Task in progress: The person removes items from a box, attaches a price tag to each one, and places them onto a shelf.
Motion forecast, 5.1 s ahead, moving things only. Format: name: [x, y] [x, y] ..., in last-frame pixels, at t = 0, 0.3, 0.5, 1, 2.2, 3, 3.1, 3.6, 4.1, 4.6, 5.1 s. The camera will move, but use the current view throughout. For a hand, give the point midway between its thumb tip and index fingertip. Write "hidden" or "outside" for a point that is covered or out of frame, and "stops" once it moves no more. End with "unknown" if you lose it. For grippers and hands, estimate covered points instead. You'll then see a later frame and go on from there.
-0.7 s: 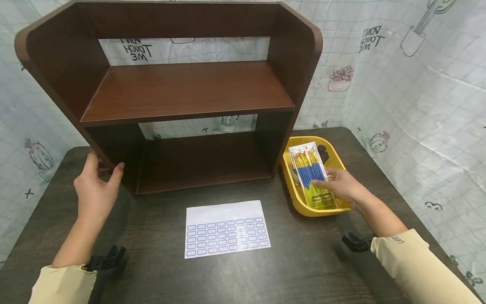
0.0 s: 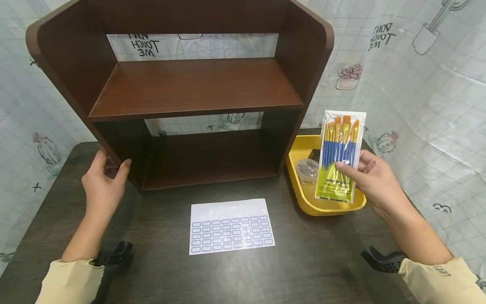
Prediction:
pack of paintbrushes: [340, 157] [330, 171] [299, 194] [262, 221] [239, 233] [236, 232] stops
sheet of price labels: [231, 225] [231, 225] [231, 225] [231, 225] [217, 225] [177, 197] [184, 197] [222, 200] [239, 179] [226, 186] [229, 188]
left hand: [134, 156] [134, 156] [134, 157] [139, 177] [213, 215] [175, 198] [180, 199] [214, 202] [221, 195] [229, 192] [239, 199]
right hand: [345, 160] [333, 173] [305, 191] [271, 212] [249, 227] [250, 226] [252, 223] [250, 216] [262, 196] [260, 190] [239, 196]

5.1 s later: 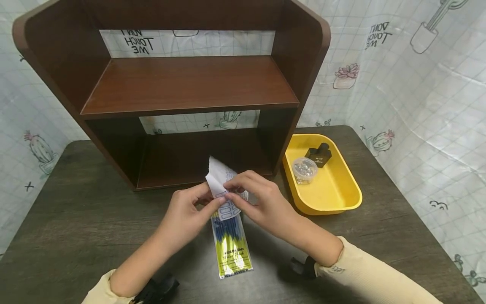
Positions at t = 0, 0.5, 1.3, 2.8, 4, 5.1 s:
sheet of price labels: [224, 187] [222, 190] [196, 178] [156, 235] stops
small blue-bordered price label: hidden [225, 195] [222, 197] [230, 212] [228, 220] [235, 214]
left hand: [234, 198] [233, 201] [187, 172] [200, 209] [224, 221] [231, 215]
right hand: [234, 195] [235, 199] [237, 200] [245, 214] [243, 222] [249, 216]

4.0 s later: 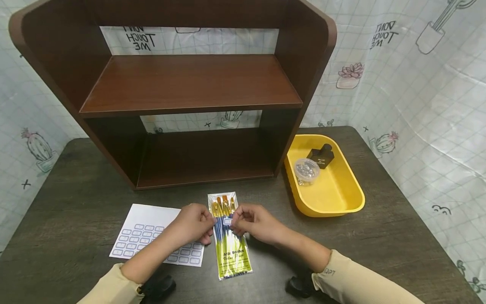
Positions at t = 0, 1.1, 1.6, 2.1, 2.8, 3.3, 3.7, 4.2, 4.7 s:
pack of paintbrushes: [229, 235] [232, 229] [233, 228] [233, 227] [231, 224] [222, 210] [219, 206] [209, 193] [205, 136]
small blue-bordered price label: [228, 221] [235, 215] [233, 217] [232, 215] [231, 212] [220, 199] [217, 194] [207, 183] [205, 125]
left hand: [224, 223] [231, 216] [232, 217] [233, 216] [229, 212] [220, 203] [212, 198] [119, 159] [130, 156]
right hand: [243, 224] [250, 218] [247, 218] [247, 206] [247, 207] [248, 239] [250, 235] [245, 227] [241, 182]

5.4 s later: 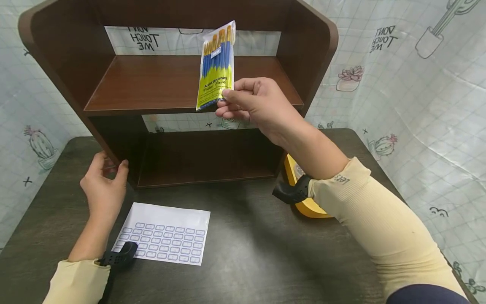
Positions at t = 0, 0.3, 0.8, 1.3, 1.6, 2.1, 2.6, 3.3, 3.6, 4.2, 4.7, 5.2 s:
black perfume bottle: [320, 156] [320, 156] [320, 156] [320, 156] [320, 156] [320, 156] [321, 157] [321, 158] [323, 156] [321, 153] [261, 197] [246, 208]
small blue-bordered price label: [216, 52] [219, 61] [220, 65] stops
right hand: [231, 96] [232, 89] [237, 88] [241, 90] [260, 138] [323, 155] [335, 152] [335, 161] [336, 159] [336, 157] [274, 198] [259, 207]

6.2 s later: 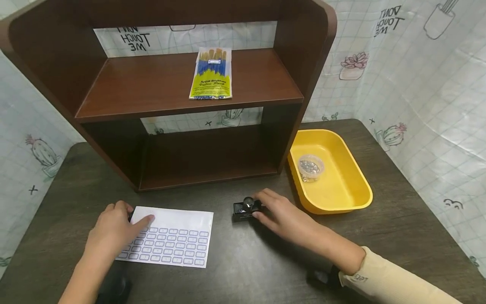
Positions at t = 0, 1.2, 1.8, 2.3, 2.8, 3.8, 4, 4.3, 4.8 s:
sheet of price labels: [166, 236] [175, 181] [224, 176] [219, 179] [219, 180] [221, 178] [218, 179] [216, 179] [212, 177]
left hand: [149, 214] [170, 167] [222, 160] [225, 163] [225, 165] [225, 166] [223, 165] stops
right hand: [259, 206] [263, 181] [237, 174] [235, 175] [235, 178] stops

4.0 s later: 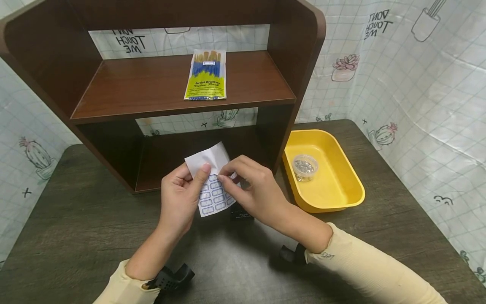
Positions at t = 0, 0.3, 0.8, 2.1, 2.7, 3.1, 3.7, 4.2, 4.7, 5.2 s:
sheet of price labels: [213, 178] [211, 178] [207, 176] [170, 247] stops
small blue-bordered price label: [214, 178] [213, 177] [211, 179] [255, 203] [253, 212] [250, 219] [246, 218] stops
left hand: [219, 165] [218, 164] [215, 164] [153, 225] [194, 212] [234, 211] [247, 211] [250, 213] stops
right hand: [229, 179] [229, 178] [227, 180] [270, 205] [269, 215] [265, 221] [261, 222] stops

